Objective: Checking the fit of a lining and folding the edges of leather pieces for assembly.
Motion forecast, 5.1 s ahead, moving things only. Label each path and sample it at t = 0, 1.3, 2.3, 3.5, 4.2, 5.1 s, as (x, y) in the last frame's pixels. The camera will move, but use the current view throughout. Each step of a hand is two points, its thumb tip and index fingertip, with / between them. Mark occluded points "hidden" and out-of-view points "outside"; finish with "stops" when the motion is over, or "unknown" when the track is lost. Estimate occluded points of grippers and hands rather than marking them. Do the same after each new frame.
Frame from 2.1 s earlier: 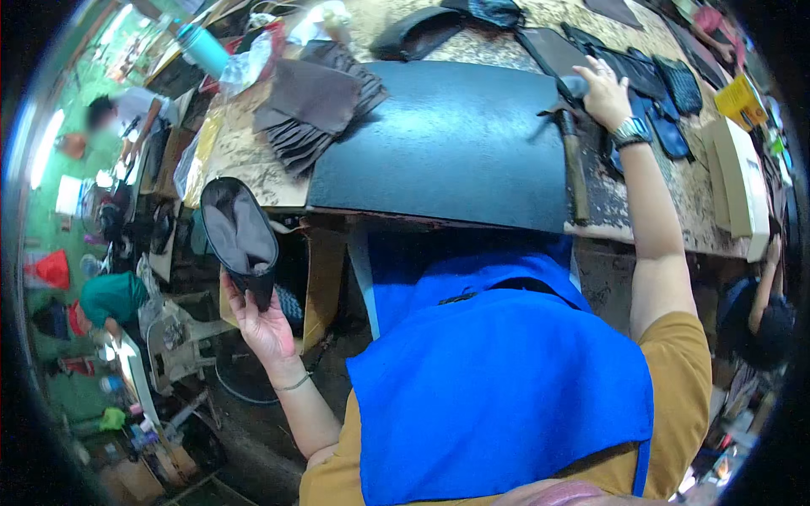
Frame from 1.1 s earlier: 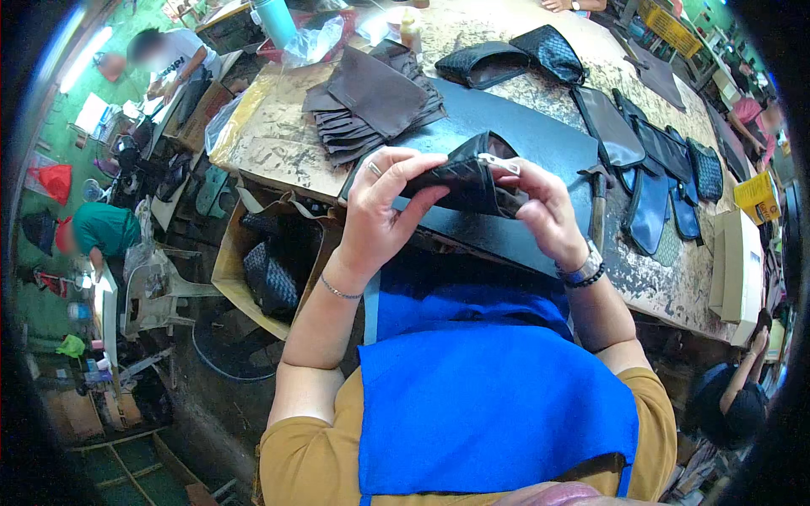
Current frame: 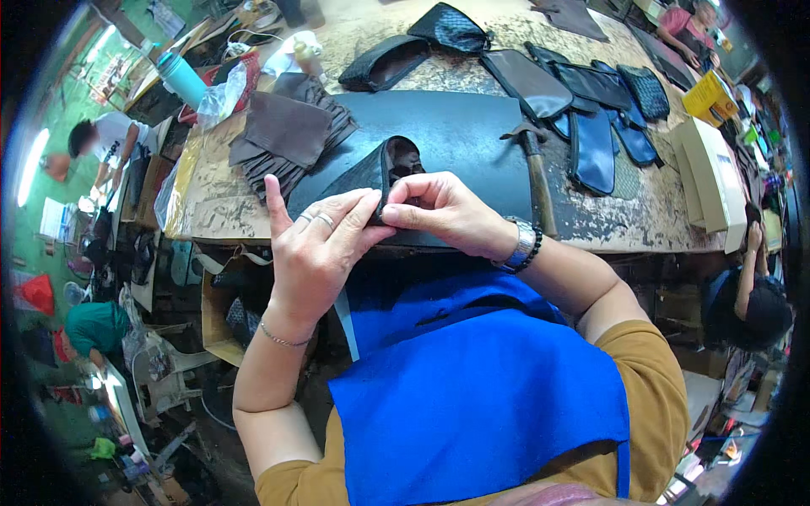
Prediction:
black woven leather pouch: (373, 177) (227, 306) stops
black woven leather pouch: (383, 63) (383, 63) (381, 51) (399, 220) stops
left hand: (380, 223)/(375, 195) (214, 335)/(230, 336) (369, 256)/(356, 232) (363, 167)/(364, 162) (360, 183)/(363, 175) (363, 190)/(362, 181)
right hand: (392, 212)/(385, 219) (554, 82)/(569, 70) (371, 68)/(373, 60) (390, 177)/(371, 154) (391, 175)/(384, 170) (389, 188)/(390, 179)

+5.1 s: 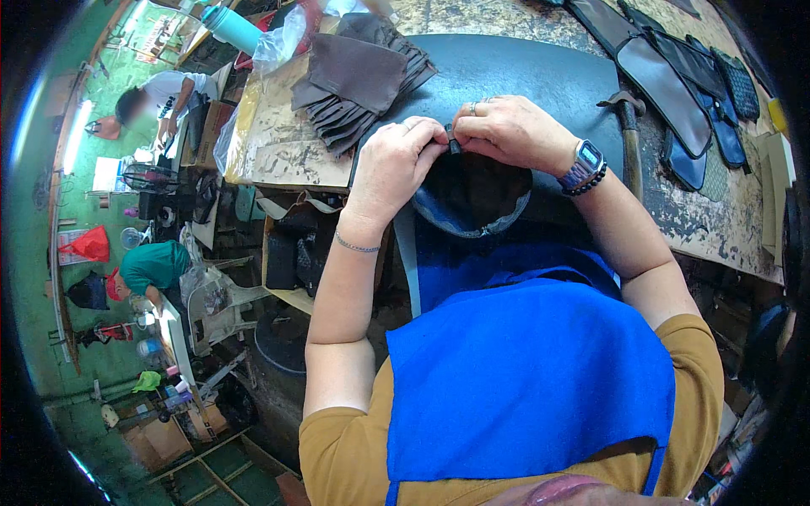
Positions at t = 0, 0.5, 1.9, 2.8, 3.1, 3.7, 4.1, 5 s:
black woven leather pouch: (471, 187) (470, 188) (476, 202) (502, 228) (503, 222) (481, 174) (469, 137) (469, 137)
hammer: (632, 149) (632, 149) (632, 149) (632, 149) (632, 149) (652, 153) (661, 155) (671, 170)
left hand: (437, 146)/(436, 137) (440, 147)/(437, 137) (445, 157)/(436, 143) (463, 211)/(461, 157) (474, 201)/(470, 161) (435, 116)/(440, 103) (405, 101)/(398, 82) (391, 107)/(384, 98)
right hand: (466, 147)/(467, 136) (464, 142)/(461, 131) (456, 149)/(451, 132) (483, 190)/(492, 182) (489, 188)/(509, 185) (544, 130)/(560, 105) (658, 151)/(667, 134) (611, 67)/(582, 44)

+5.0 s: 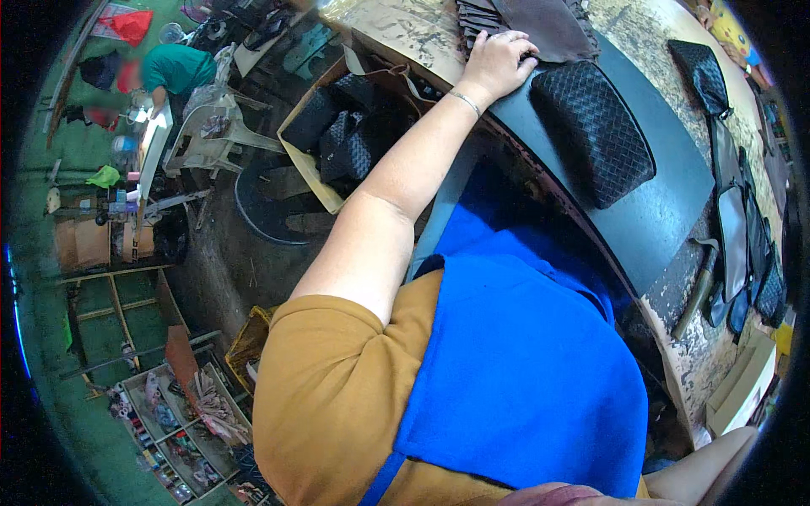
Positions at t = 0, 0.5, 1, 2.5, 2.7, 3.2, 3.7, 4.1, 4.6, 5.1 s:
black woven leather pouch: (595, 129) (595, 129) (595, 129) (595, 129) (595, 129) (595, 129) (595, 129) (595, 129) (595, 129) (645, 143)
brown fabric lining: (547, 25) (547, 25) (560, 39) (589, 83) (626, 72) (662, 185) (676, 157) (728, 199) (728, 179) (748, 169)
left hand: (534, 62)/(533, 51) (534, 60)/(534, 50) (531, 46)/(526, 39) (594, 65)/(572, 51) (614, 99)/(584, 74) (611, 158)/(619, 133) (585, 60)/(582, 55) (715, 182)/(708, 152) (694, 151)/(724, 133) (624, 133)/(633, 126)
right hand: (729, 188)/(722, 157) (728, 203)/(721, 173) (700, 166)/(692, 141) (559, 98)/(558, 99) (585, 113)/(583, 122) (616, 135)/(625, 155) (670, 187)/(679, 191) (737, 231)/(701, 160) (763, 256)/(736, 167) (771, 155)/(765, 134)

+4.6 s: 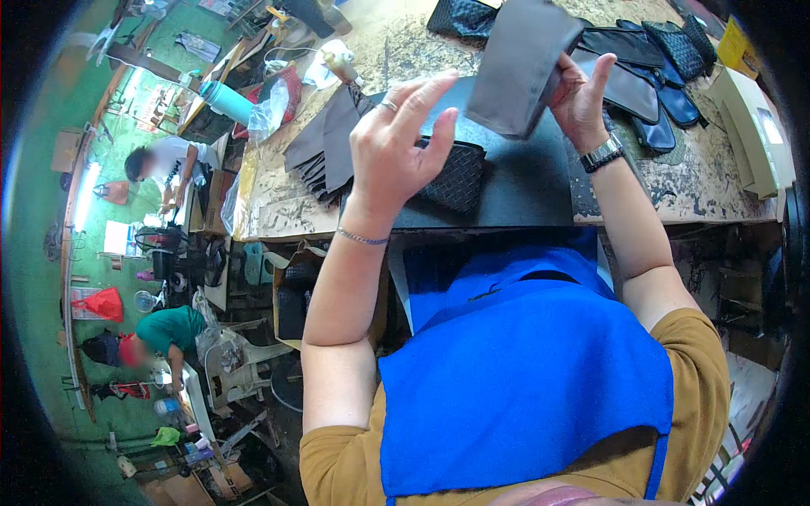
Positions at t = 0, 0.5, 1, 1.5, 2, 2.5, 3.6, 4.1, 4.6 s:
black woven leather pouch: (452, 175) (453, 136) (460, 179) (452, 176) (453, 173) (456, 172) (461, 176) stops
brown fabric lining: (521, 68) (495, 51) (397, 97) (436, 160) (449, 170) (455, 169) (459, 172) stops
left hand: (452, 111)/(448, 71) (430, 153)/(429, 142) (430, 184)/(429, 170) (430, 153)/(412, 138) (415, 156)/(410, 151) (418, 164)/(418, 161) (416, 151)/(411, 155) stops
right hand: (617, 55)/(532, 42) (504, 4)/outside (413, 97)/(417, 87) (449, 202)/(459, 188) (439, 139)/(431, 124) (439, 140)/(445, 135) (438, 139)/(446, 133) (435, 140)/(445, 133) (441, 138)/(435, 116)

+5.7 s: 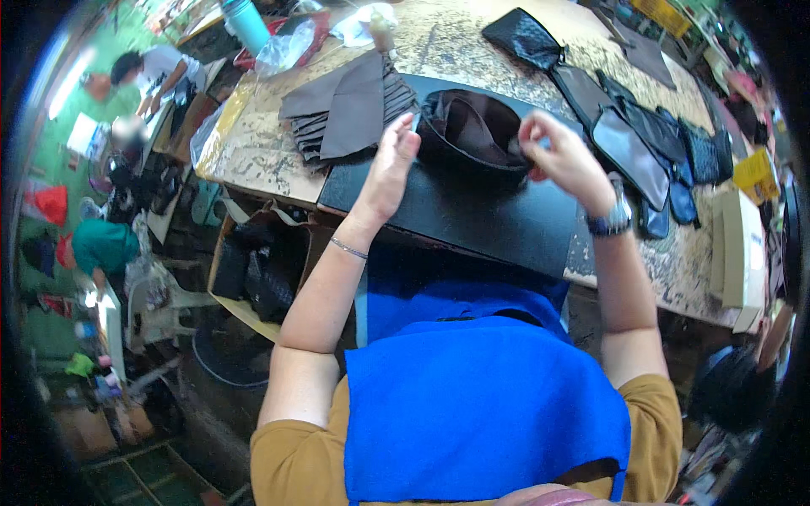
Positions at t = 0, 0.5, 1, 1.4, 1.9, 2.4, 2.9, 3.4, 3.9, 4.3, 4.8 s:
black woven leather pouch: (472, 137) (468, 186) (463, 200) (460, 197) (458, 203) (468, 200) (469, 201) (471, 202) (491, 200) (477, 201) (478, 197)
brown fabric lining: (472, 126) (468, 186) (464, 192) (464, 185) (464, 191) (472, 191) (474, 189) (478, 191) (492, 190) (477, 191) (478, 189)
grey leather panel with black trim: hidden (610, 201) (610, 201) (610, 201) (603, 217) (735, 127) (663, 117) stops
grey leather panel with black trim: (630, 157) (630, 157) (630, 157) (630, 157) (630, 157) (630, 157) (629, 152) (623, 139) (641, 133) stops
left hand: (408, 130)/(410, 112) (447, 152)/(436, 123) (444, 174)/(437, 167) (445, 180)/(438, 174) (441, 179)/(435, 176) (455, 181)/(448, 178) (454, 174)/(446, 171) (460, 172)/(451, 169) (470, 165)/(469, 159) (453, 178)/(443, 174) (452, 159)/(449, 157)
right hand: (524, 144)/(523, 137) (497, 150)/(488, 126) (472, 166)/(469, 152) (520, 158)/(525, 146) (613, 205)/(628, 187) (729, 151)/(733, 147) (633, 207)/(648, 186) (646, 177)/(643, 148) (495, 157)/(494, 121) (485, 154)/(485, 149) (485, 144)/(481, 141)

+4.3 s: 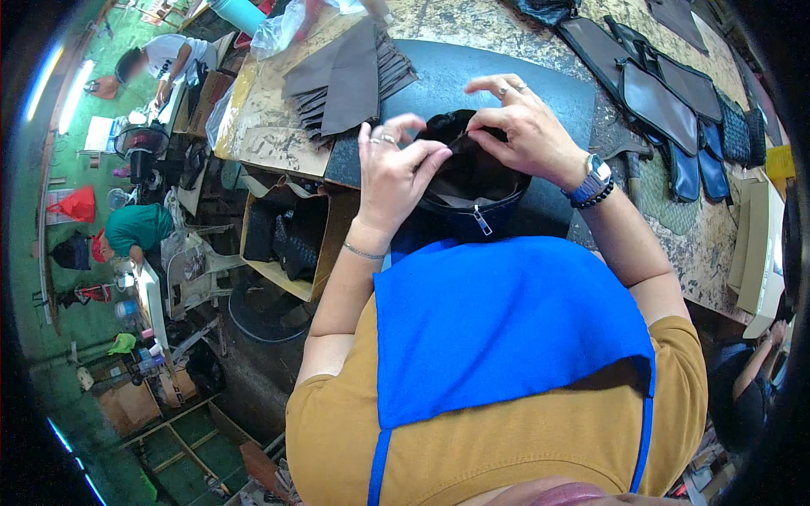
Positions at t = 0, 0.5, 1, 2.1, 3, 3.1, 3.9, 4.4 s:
black woven leather pouch: (471, 177) (474, 172) (474, 171) (471, 172) (481, 154) (480, 146) (486, 143) (487, 144)
brown fabric lining: (471, 167) (474, 163) (474, 161) (472, 162) (483, 147) (485, 139) (490, 136) (492, 134)
left hand: (446, 154)/(437, 150) (446, 134)/(444, 130) (446, 120)/(438, 124) (458, 120)/(456, 116) (480, 99)/(469, 79) (482, 97)/(469, 73) (479, 115)/(474, 112) (472, 103)/(467, 103)
right hand: (479, 129)/(479, 124) (480, 118)/(478, 113) (477, 114)/(482, 110) (483, 118)/(485, 111) (509, 100)/(512, 96) (516, 98)/(519, 95) (503, 98)/(498, 89) (501, 91)/(503, 85)

